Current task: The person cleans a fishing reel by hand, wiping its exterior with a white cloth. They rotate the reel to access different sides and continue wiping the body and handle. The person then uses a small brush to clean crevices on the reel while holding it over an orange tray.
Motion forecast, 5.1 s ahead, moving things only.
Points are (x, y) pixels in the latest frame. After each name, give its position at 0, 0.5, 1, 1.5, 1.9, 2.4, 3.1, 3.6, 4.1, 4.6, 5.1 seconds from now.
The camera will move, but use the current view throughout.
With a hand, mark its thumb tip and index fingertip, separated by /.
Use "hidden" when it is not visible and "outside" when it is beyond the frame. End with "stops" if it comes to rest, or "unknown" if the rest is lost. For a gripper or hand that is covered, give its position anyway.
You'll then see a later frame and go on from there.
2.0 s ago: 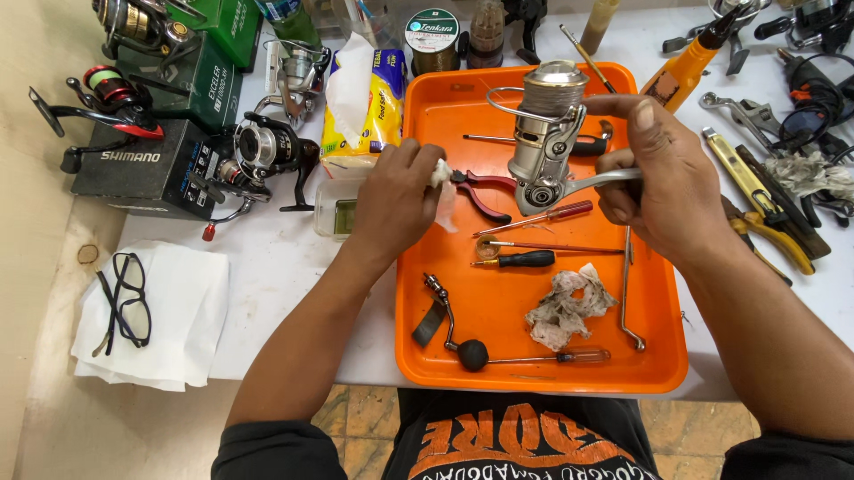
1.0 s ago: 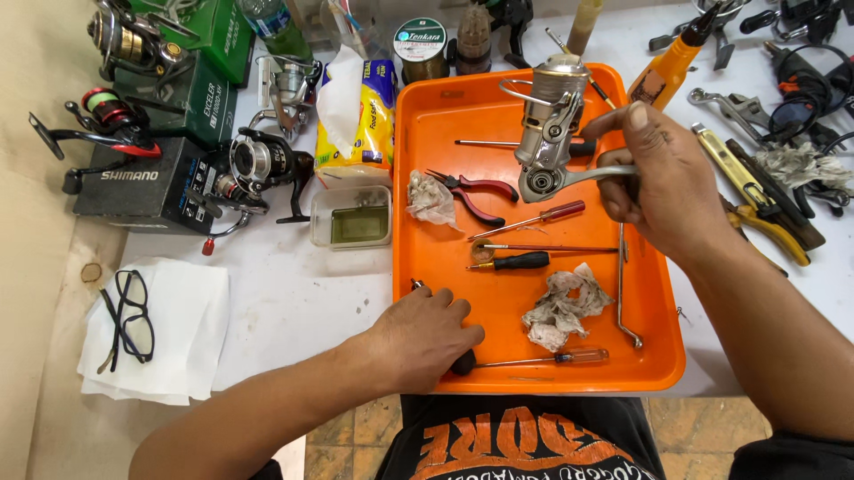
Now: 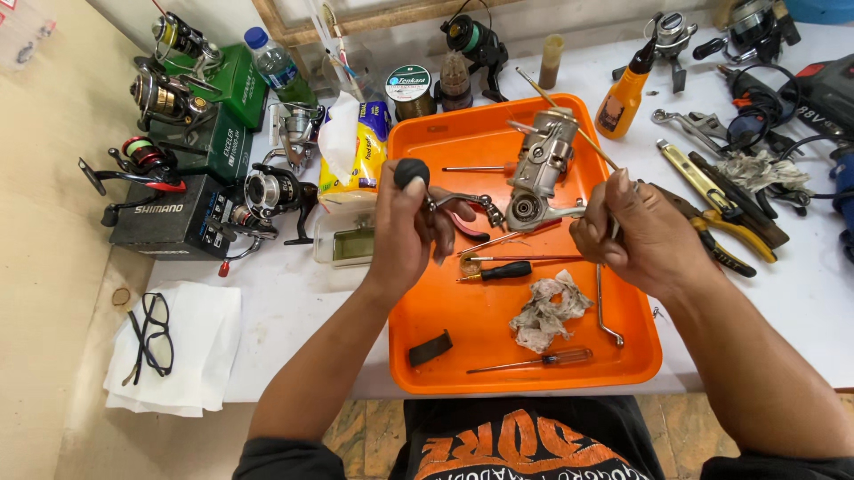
silver spinning fishing reel: (542, 167) (528, 172) (528, 174) (549, 167) (529, 179) (527, 185) (534, 180) (529, 183) (533, 180) (528, 184) (527, 191)
reel crank handle with black knob: (447, 196) (431, 212) (450, 217) (483, 225) (481, 236) (469, 222) (469, 219) (468, 219) (469, 220) (469, 221) (477, 236)
left hand: (418, 189)/(420, 183) (394, 212)/(452, 201) (428, 240)/(429, 216) (481, 251)/(469, 241) (489, 259)/(489, 240) (458, 217)/(462, 214) (465, 230)/(456, 218) (465, 233)/(456, 222) (467, 234)/(460, 227) (464, 234)/(458, 225) (470, 254)/(462, 236)
right hand: (622, 170)/(594, 240) (591, 190)/(591, 253) (581, 198)/(578, 257) (603, 195)/(575, 258) (565, 229)/(570, 290) (576, 243)/(584, 298) (583, 242)/(592, 296) (572, 246)/(587, 300) (575, 242)/(587, 298) (584, 242)/(588, 298) (596, 231)/(597, 290)

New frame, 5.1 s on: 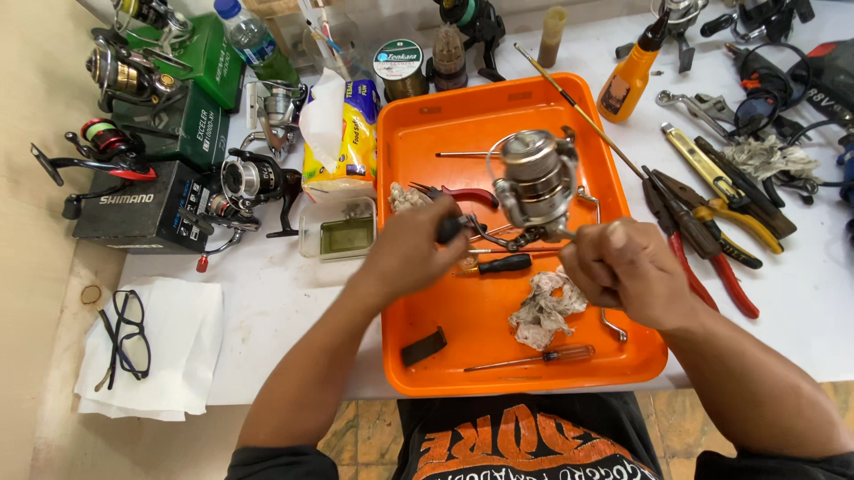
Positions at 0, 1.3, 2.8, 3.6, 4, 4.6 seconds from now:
silver spinning fishing reel: (536, 183) (554, 177) (530, 179) (529, 181) (525, 190) (524, 189)
reel crank handle with black knob: (478, 231) (519, 264) (469, 215) (502, 268) (465, 239) (461, 238)
left hand: (469, 249)/(461, 228) (516, 334)/(520, 299) (458, 225)/(444, 222) (402, 183)/(388, 144) (392, 174)/(388, 154) (483, 263)/(476, 174)
right hand: (616, 230)/(611, 292) (613, 218)/(613, 282) (601, 227)/(616, 280) (605, 233)/(620, 283) (610, 238)/(615, 299) (600, 247)/(611, 300)

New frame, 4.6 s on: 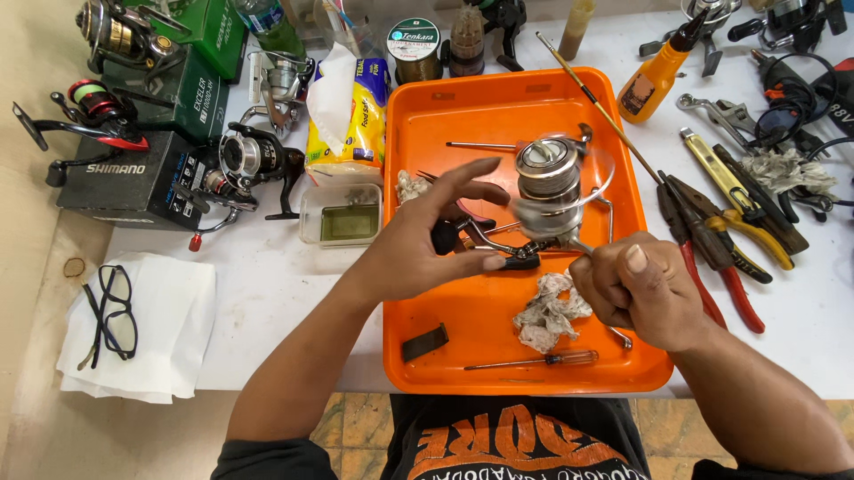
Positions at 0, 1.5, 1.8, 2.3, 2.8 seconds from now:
silver spinning fishing reel: (550, 191) (569, 176) (569, 179) (577, 170) (558, 177)
reel crank handle with black knob: (478, 237) (504, 222) (526, 260) (500, 222) (495, 221)
left hand: (500, 265)/(498, 171) (498, 247)/(498, 221) (525, 342)/(521, 308) (475, 243)/(473, 237) (468, 248)/(484, 214)
right hand: (632, 260)/(633, 313) (629, 241)/(623, 293) (633, 242)/(621, 295) (651, 240)/(631, 296) (635, 245)/(635, 301)

